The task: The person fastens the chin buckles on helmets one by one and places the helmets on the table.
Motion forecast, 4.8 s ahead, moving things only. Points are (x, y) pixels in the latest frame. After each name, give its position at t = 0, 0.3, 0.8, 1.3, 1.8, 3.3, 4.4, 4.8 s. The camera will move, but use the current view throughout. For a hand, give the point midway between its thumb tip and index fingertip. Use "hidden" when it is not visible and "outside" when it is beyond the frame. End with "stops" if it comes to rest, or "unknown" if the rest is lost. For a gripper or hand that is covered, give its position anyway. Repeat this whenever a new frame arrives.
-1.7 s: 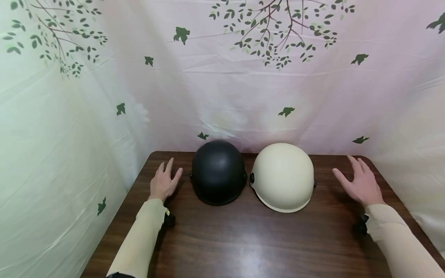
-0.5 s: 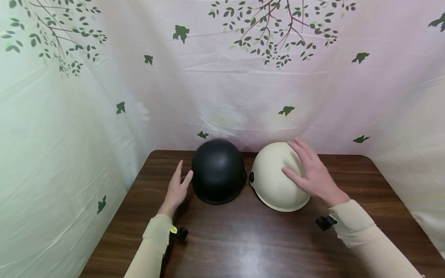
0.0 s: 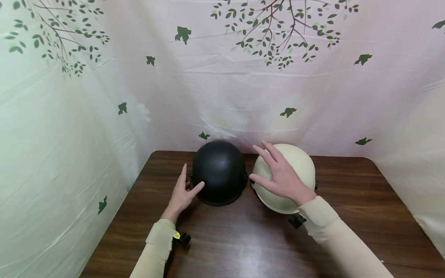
right hand: (257, 162) (244, 164) (232, 169) (225, 172) (224, 173) (222, 176) (225, 175) (228, 175)

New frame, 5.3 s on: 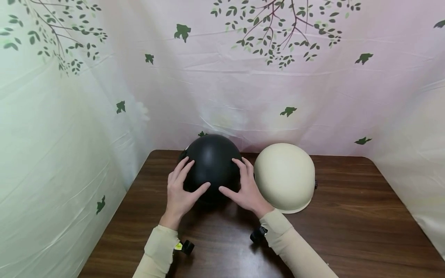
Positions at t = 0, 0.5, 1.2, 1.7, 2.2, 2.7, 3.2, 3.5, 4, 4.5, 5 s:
left hand: (203, 174) (205, 175) (208, 173) (207, 174) (205, 174) (199, 174) (199, 174) (199, 173) (194, 171) (186, 170) (188, 170)
right hand: (230, 174) (231, 173) (232, 169) (231, 168) (237, 166) (235, 165) (239, 163) (238, 165) (241, 170) stops

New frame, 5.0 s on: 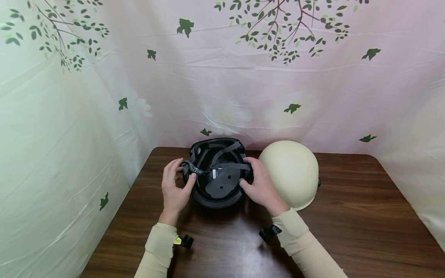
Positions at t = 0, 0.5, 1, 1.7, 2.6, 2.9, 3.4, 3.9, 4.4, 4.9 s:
left hand: (191, 168) (182, 169) (179, 169) (175, 169) (176, 160) (177, 156) (184, 152) (189, 151) (189, 150) (191, 147)
right hand: (247, 169) (240, 161) (207, 156) (196, 157) (201, 146) (203, 145) (211, 143) (218, 146) (224, 148) (225, 153)

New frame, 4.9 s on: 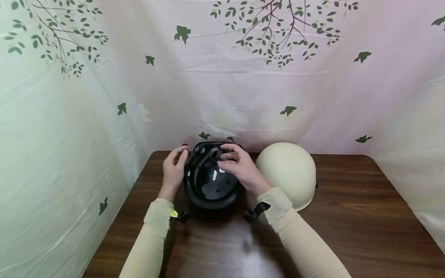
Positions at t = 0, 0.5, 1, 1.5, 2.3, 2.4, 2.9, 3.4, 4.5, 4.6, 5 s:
left hand: (189, 149) (194, 148) (195, 145) (200, 151) (208, 155) stops
right hand: (223, 155) (225, 160) (225, 159) (226, 160) (232, 158) (231, 159) (231, 159) (230, 159) (228, 164) (227, 165) (223, 168)

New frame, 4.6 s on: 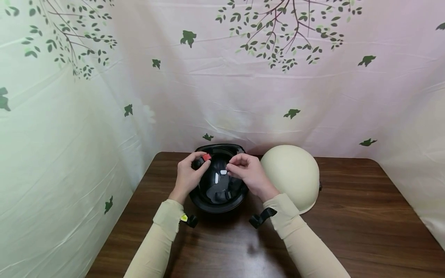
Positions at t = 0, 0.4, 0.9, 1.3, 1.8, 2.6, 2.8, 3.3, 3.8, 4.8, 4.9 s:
right hand: (231, 166) (226, 169) (220, 176) (221, 178) (221, 185) (227, 196) (228, 201) (227, 205) (225, 187) (231, 165) (230, 166)

